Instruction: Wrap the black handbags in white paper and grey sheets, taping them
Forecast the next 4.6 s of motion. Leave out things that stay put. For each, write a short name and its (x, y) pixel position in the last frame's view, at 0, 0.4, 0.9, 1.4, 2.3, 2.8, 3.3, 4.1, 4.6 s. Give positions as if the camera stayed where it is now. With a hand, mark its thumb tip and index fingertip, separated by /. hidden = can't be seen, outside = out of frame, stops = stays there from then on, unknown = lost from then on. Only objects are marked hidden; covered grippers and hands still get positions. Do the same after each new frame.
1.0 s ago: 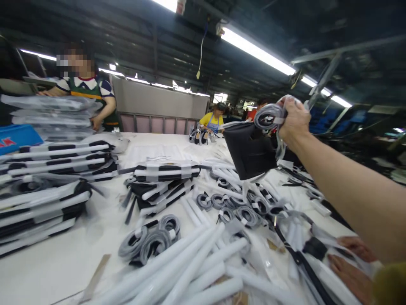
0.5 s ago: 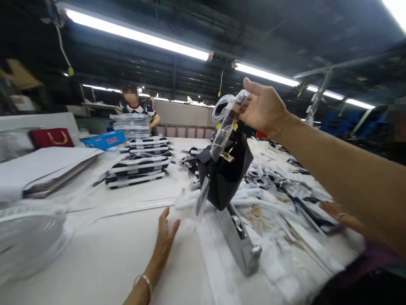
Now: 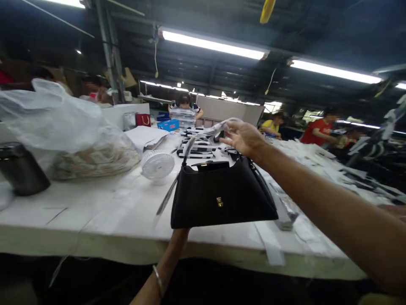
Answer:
black handbag with gold clasp: (222, 195) (197, 204) (210, 211) (215, 209) (215, 212) (210, 207) (217, 225) (219, 223) (219, 227)
left hand: (191, 210)/(193, 205) (169, 231)/(163, 241) (192, 230)/(200, 215) (200, 229)/(193, 216) (212, 179)/(210, 175) (219, 185)/(217, 186) (241, 209)/(235, 204) (230, 208)/(235, 204) (247, 212)/(247, 213)
right hand: (226, 123)/(226, 122) (206, 219)/(203, 201) (232, 231)/(231, 235) (231, 232)/(230, 216) (231, 234)/(225, 215) (230, 228)/(223, 212) (238, 255)/(232, 237) (252, 194)/(243, 194) (253, 198)/(246, 193)

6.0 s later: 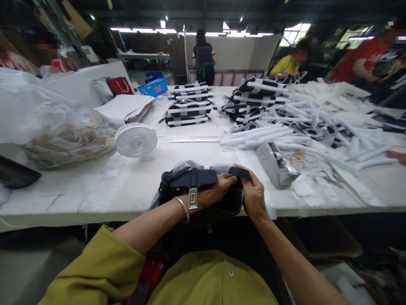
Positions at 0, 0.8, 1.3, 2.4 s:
black handbag with gold clasp: (203, 207) (202, 189) (204, 180) (199, 176)
left hand: (229, 185)/(236, 187) (194, 179)/(196, 174) (192, 165)/(192, 161) (189, 200)/(194, 175)
right hand: (240, 173)/(235, 166) (226, 145)/(222, 152) (217, 147)/(223, 145) (211, 194)/(203, 175)

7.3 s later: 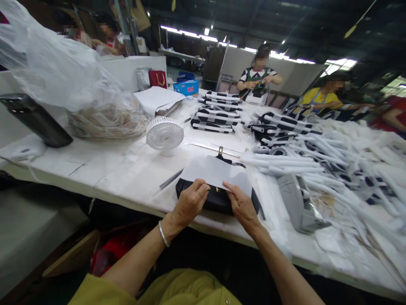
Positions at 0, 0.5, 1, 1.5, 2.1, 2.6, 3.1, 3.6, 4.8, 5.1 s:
left hand: (207, 191)/(211, 191) (221, 191)/(218, 189) (218, 188)/(215, 193) (204, 187)/(210, 180) (207, 195)/(209, 197) (210, 195)/(208, 198) (213, 192)/(214, 194) (211, 194)/(212, 194) (214, 197)/(212, 197) (213, 197)/(214, 196)
right hand: (229, 191)/(222, 182) (233, 187)/(229, 180) (231, 191)/(225, 182) (230, 195)/(219, 186) (231, 199)/(216, 188) (218, 204)/(215, 190) (217, 193)/(216, 193) (215, 194)/(212, 196) (219, 195)/(217, 197) (220, 196)/(217, 194)

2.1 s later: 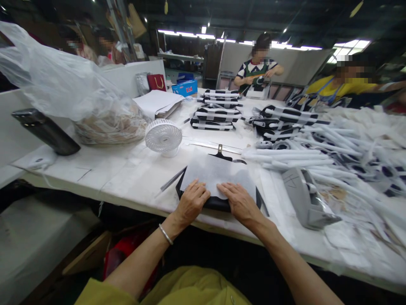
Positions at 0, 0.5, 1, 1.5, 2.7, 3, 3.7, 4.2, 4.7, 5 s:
white wrapping paper sheet: (218, 177) (218, 178) (218, 177) (219, 178) (218, 179) (219, 179) (218, 178) (218, 183) (218, 188) (218, 188)
left hand: (206, 194)/(210, 196) (210, 194)/(209, 197) (214, 190)/(215, 193) (212, 193)/(213, 192) (215, 195)/(213, 196) (214, 196)/(215, 195) (217, 186)/(223, 181) (217, 186)/(219, 174) (219, 185)/(215, 172) (215, 178)/(210, 172)
right hand: (232, 197)/(217, 187) (219, 202)/(216, 188) (218, 191)/(217, 191) (216, 193)/(213, 194) (221, 194)/(218, 195) (221, 194)/(218, 192) (217, 198)/(215, 195) (221, 177)/(218, 170) (220, 177)/(219, 177) (219, 174)/(222, 177)

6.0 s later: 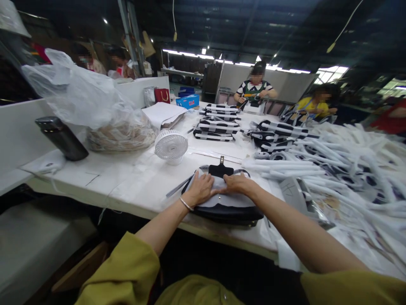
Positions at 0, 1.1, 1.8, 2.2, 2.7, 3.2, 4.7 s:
black handbag with gold clasp: (221, 200) hidden hidden (224, 187) (223, 199) (224, 204) (224, 197)
white wrapping paper sheet: (220, 194) hidden hidden (227, 186) (224, 199) (224, 201) (223, 190)

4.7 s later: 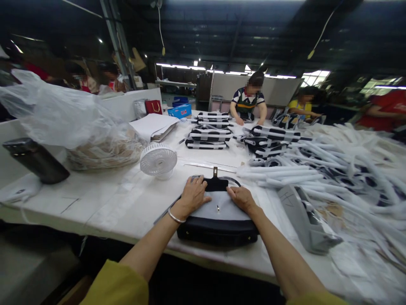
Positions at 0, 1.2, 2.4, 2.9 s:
white wrapping paper sheet: (218, 205) (209, 205) (213, 209) (215, 210)
left hand: (212, 198)/(207, 185) (228, 227)/(228, 211) (219, 258)/(218, 228) (217, 259)/(217, 228)
right hand: (228, 187)/(230, 196) (212, 193)/(209, 191) (223, 224)/(216, 223) (219, 220)/(216, 221)

